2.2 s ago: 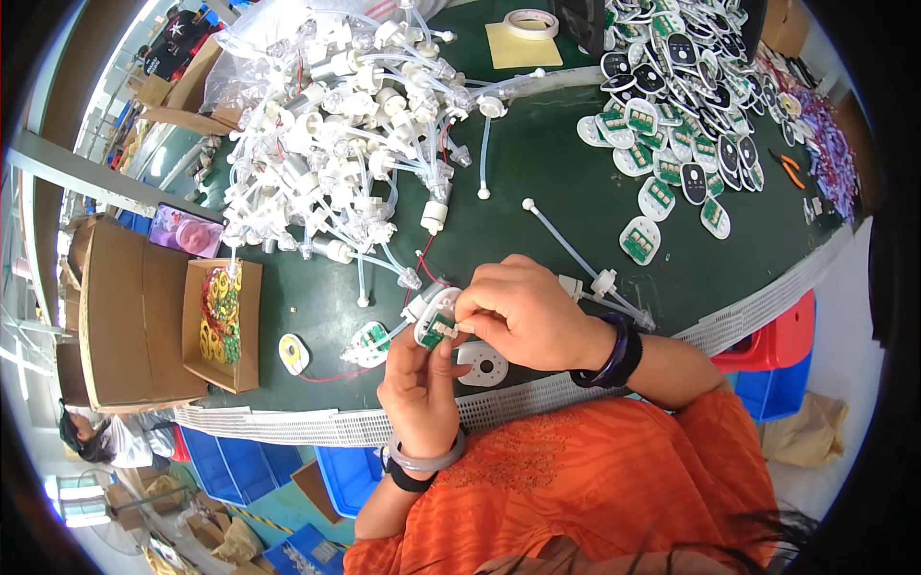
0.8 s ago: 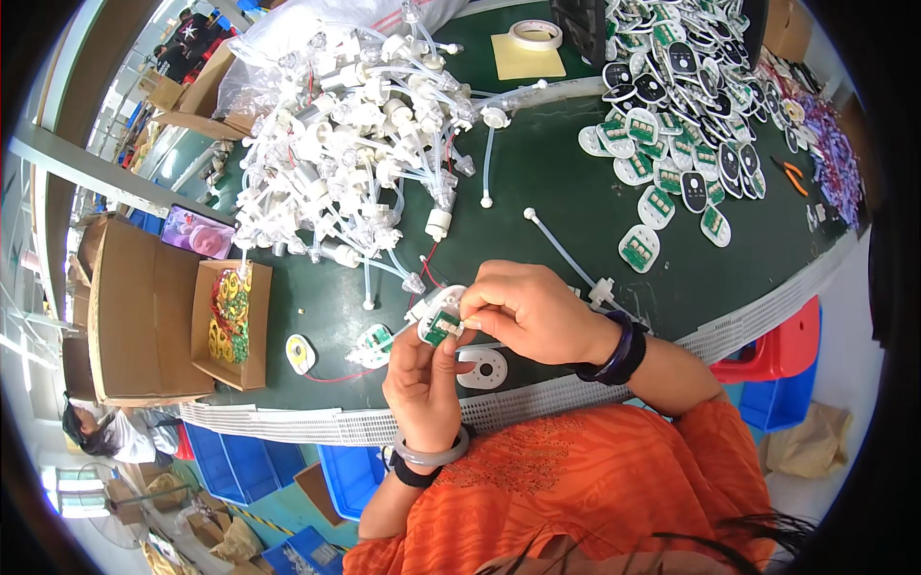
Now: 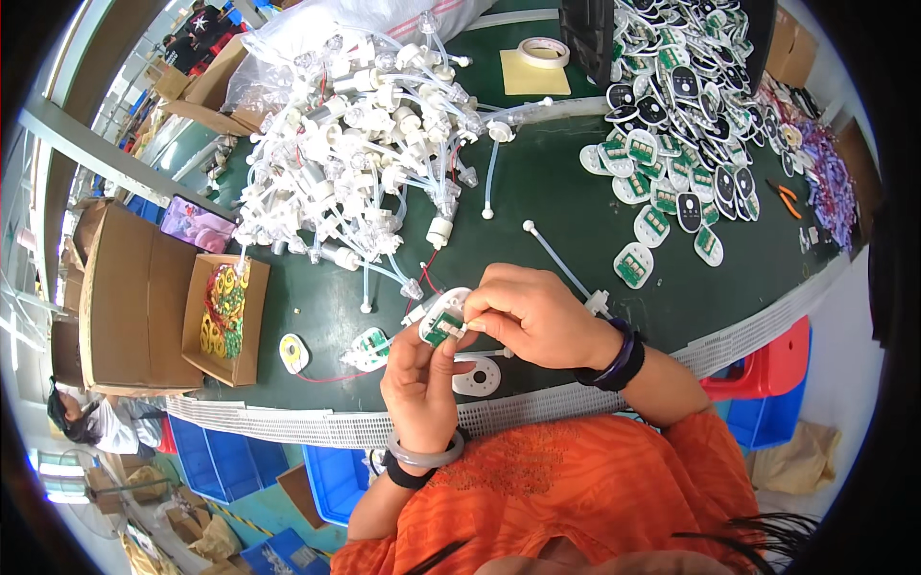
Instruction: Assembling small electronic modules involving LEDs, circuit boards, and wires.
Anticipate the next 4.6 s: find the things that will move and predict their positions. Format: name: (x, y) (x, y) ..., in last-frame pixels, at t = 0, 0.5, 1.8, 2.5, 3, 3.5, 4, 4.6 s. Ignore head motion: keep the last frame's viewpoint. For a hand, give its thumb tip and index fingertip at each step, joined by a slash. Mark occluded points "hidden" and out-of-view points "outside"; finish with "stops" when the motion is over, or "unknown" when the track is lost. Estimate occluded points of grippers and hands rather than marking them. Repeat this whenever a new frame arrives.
white cover with green circuit board and battery: (445, 318) (444, 320) (421, 334) (265, 401) (280, 411) (310, 393) (343, 375) (346, 371)
small pump motor with tubes: (419, 312) (419, 312) (419, 312) (419, 312) (418, 326) (535, 199) (542, 190) (542, 190)
left hand: (447, 342)/(435, 318) (446, 345)/(437, 322) (417, 356)/(410, 327) (257, 428)/(254, 394) (269, 433)/(270, 410) (293, 407)/(299, 388) (326, 386)/(334, 369) (331, 381)/(339, 363)
right hand: (479, 319)/(479, 319) (476, 322)/(479, 323) (477, 354)/(469, 343) (480, 354)/(477, 336) (432, 323)/(423, 311) (570, 185)/(572, 160) (447, 270)/(445, 259) (462, 275)/(449, 264)

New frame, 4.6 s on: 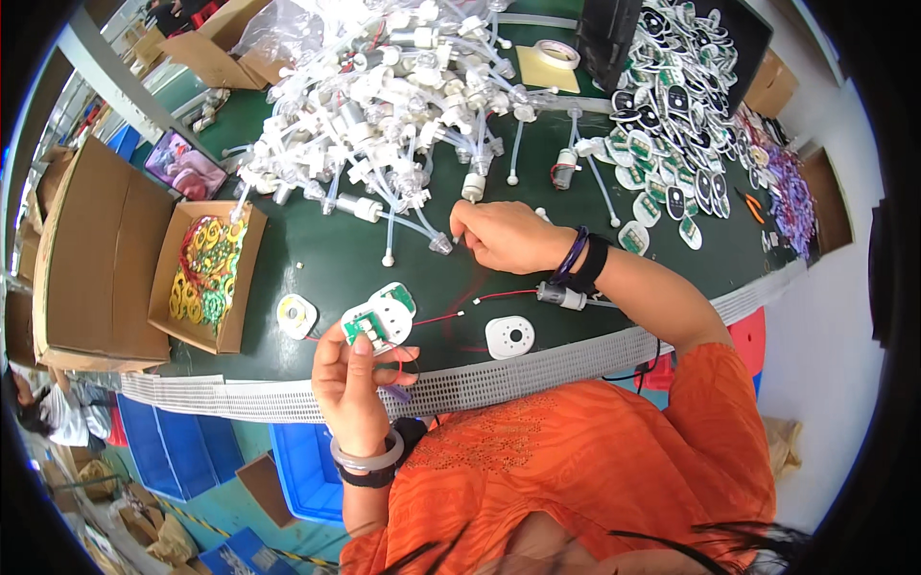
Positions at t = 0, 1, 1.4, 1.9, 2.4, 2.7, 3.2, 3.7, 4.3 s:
white cover with green circuit board and battery: (376, 325) (381, 328) (421, 311) (437, 308) (432, 301) (433, 299) (427, 300) (422, 298) (390, 302)
left hand: (360, 336)/(364, 318) (363, 339)/(366, 320) (406, 323)/(402, 301) (429, 320)/(421, 294) (429, 318)/(415, 290) (431, 317)/(417, 292) (431, 321)/(411, 289) (424, 321)/(406, 288) (377, 322)/(366, 298)
right hand: (483, 239)/(471, 227) (455, 203)/(456, 197) (467, 299)/(463, 299) (464, 303)/(463, 294) (462, 294)/(460, 290) (465, 294)/(464, 289) (460, 289)/(461, 287) (452, 299)/(450, 305) (476, 294)/(472, 288)

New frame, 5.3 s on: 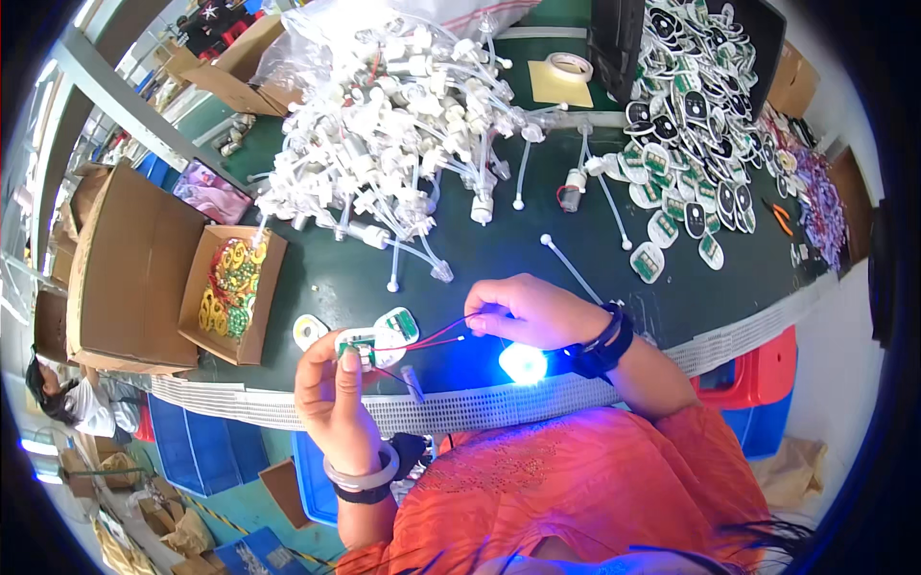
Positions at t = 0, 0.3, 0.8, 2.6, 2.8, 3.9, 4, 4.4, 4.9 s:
white cover with green circuit board and battery: (368, 348) (416, 387) (402, 378) (439, 322) (439, 322) (436, 313) (438, 312) stops
white LED plate with red wire: (522, 362) (519, 347) stops
left hand: (344, 355)/(336, 336) (385, 370)/(402, 351) (384, 357)/(396, 344) (447, 339)/(444, 325) (445, 338)/(444, 323) (430, 332)/(422, 309) (432, 333)/(425, 309) (437, 334)/(432, 307) (442, 336)/(432, 308)
right hand: (475, 328)/(473, 321) (460, 309)/(457, 304) (542, 287)/(544, 269) (465, 329)/(466, 321) (466, 324)/(470, 319) (469, 319)/(472, 314) stops

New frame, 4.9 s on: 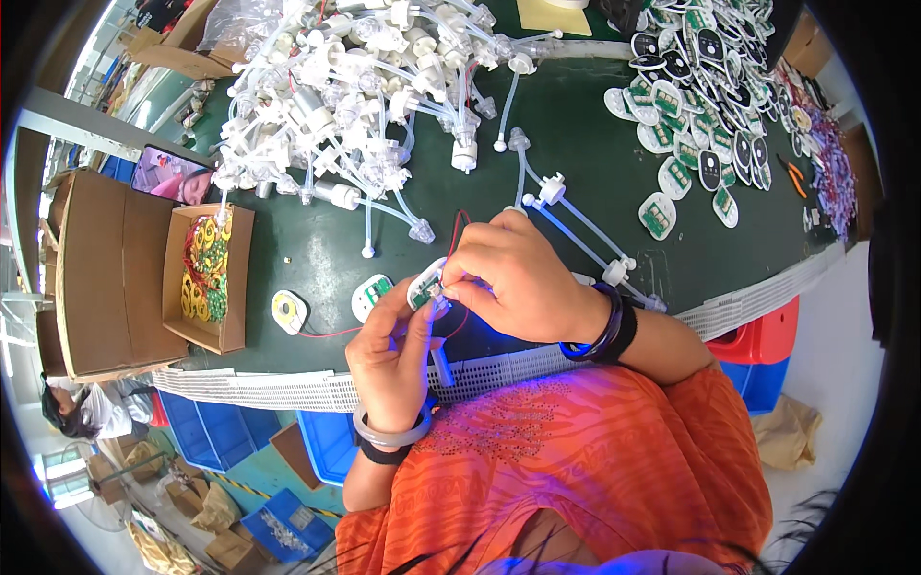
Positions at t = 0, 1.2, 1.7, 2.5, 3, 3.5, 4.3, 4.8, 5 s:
white cover with green circuit board and battery: (427, 285) (422, 277) (391, 260) (228, 336) (199, 415) (215, 401) (242, 394) (242, 401) (234, 402)
small pump motor with tubes: (524, 201) (488, 236) (469, 242) (404, 348) (360, 417) (389, 402) (421, 394) (416, 397) (413, 398)
left hand: (426, 309)/(413, 278) (409, 304)/(401, 275) (373, 284)/(367, 259) (170, 425)/(108, 343) (162, 445)/(98, 378) (180, 417)/(124, 346) (214, 419)/(146, 348) (217, 425)/(140, 347) (207, 476)/(136, 323)
right hand: (456, 287)/(457, 285) (588, 230)/(597, 212) (614, 204)/(590, 176) (336, 325)/(314, 309) (280, 429)/(261, 432) (291, 445)/(273, 421) (319, 427)/(304, 415) (316, 430)/(308, 425) (312, 428)/(302, 418)

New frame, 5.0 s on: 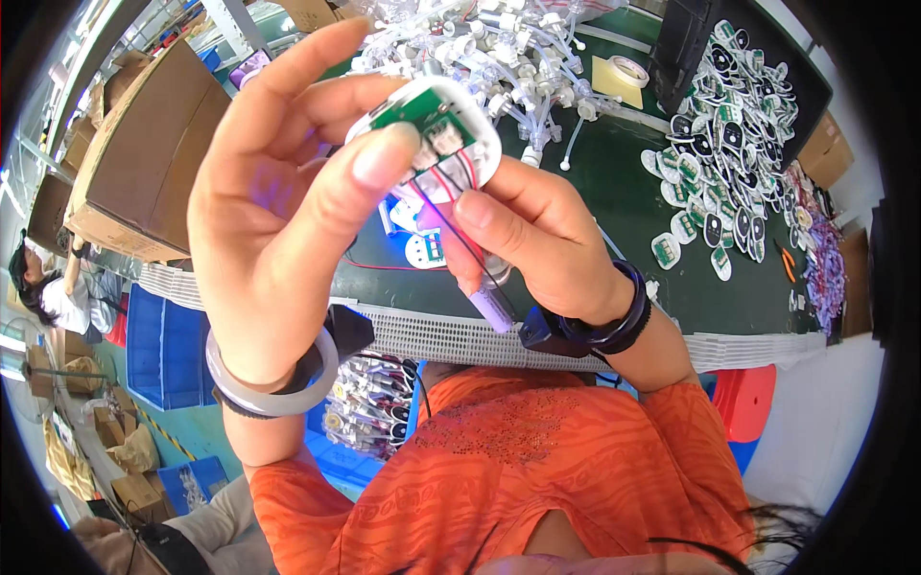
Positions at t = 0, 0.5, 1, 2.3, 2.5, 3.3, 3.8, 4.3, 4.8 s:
white cover with green circuit board and battery: (427, 139) (239, 315) (225, 390) hidden hidden hidden hidden hidden hidden
small pump motor with tubes: (494, 270) (308, 382) (268, 404) hidden hidden hidden hidden hidden hidden
small pump motor with tubes: (651, 290) (651, 290) hidden (608, 275) (608, 237) (640, 220) (619, 206) (617, 220) (617, 224)
black-faced cover with green circuit board and battery: (469, 228) (469, 228) (469, 228) (469, 228) (469, 228) (459, 222) (466, 226) (484, 243) (489, 246)
left hand: (401, 144)/(377, 55) (279, 347)/(304, 270) (237, 388)/(238, 379) (347, 370)/(346, 373) (322, 374)/(322, 374) (461, 240)/(444, 212) (448, 235)/(463, 226) (478, 258)/(476, 240) (479, 261)/(486, 243)
right hand: (462, 201)/(421, 223) (350, 358)/(307, 301) (518, 260)/(504, 260) (599, 297)/(599, 273) (605, 257)/(603, 245) (547, 239)/(533, 230) (523, 250)/(522, 243) (516, 255)/(522, 249) (516, 259)/(520, 256)

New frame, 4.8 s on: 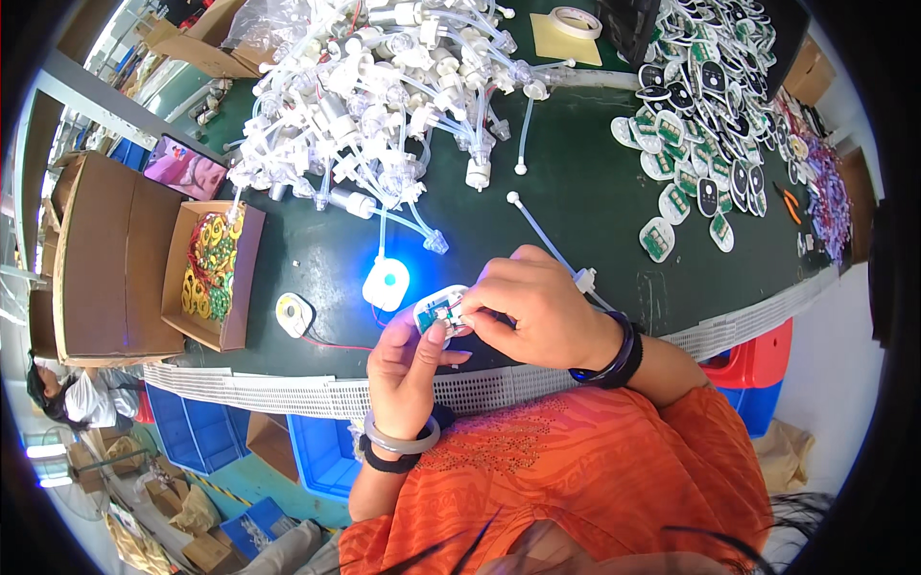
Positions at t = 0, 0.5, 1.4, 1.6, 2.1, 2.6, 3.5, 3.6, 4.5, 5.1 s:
small pump motor with tubes: (581, 280) (581, 282) (585, 283) (586, 277) (533, 295) (480, 326) (474, 405) (471, 408) (468, 410) (473, 420)
black-faced cover with green circuit board and battery: (442, 312) (444, 314) (440, 309) (442, 318) (436, 314) (378, 300) (413, 333) (407, 337) (385, 330) (377, 310)
white LED plate with red wire: (386, 283) (386, 283) (386, 283) (386, 283) (386, 283) (410, 303) hidden hidden hidden hidden
left hand: (435, 326)/(441, 300) (439, 328)/(439, 299) (443, 330)/(435, 301) (443, 336)/(437, 305) (433, 325)/(425, 306) (380, 312)/(368, 279) (408, 355)/(402, 267) (401, 358)/(393, 271) (374, 332)/(360, 274) (347, 344)/(335, 273)
right hand: (476, 317)/(479, 313) (471, 315)/(477, 313) (468, 319)/(470, 317) (481, 314)/(480, 307) (533, 251)/(540, 246) (509, 263)/(481, 258) (476, 322)/(416, 335) (473, 328)/(417, 342) (446, 340)/(414, 360) (449, 358)/(414, 363)

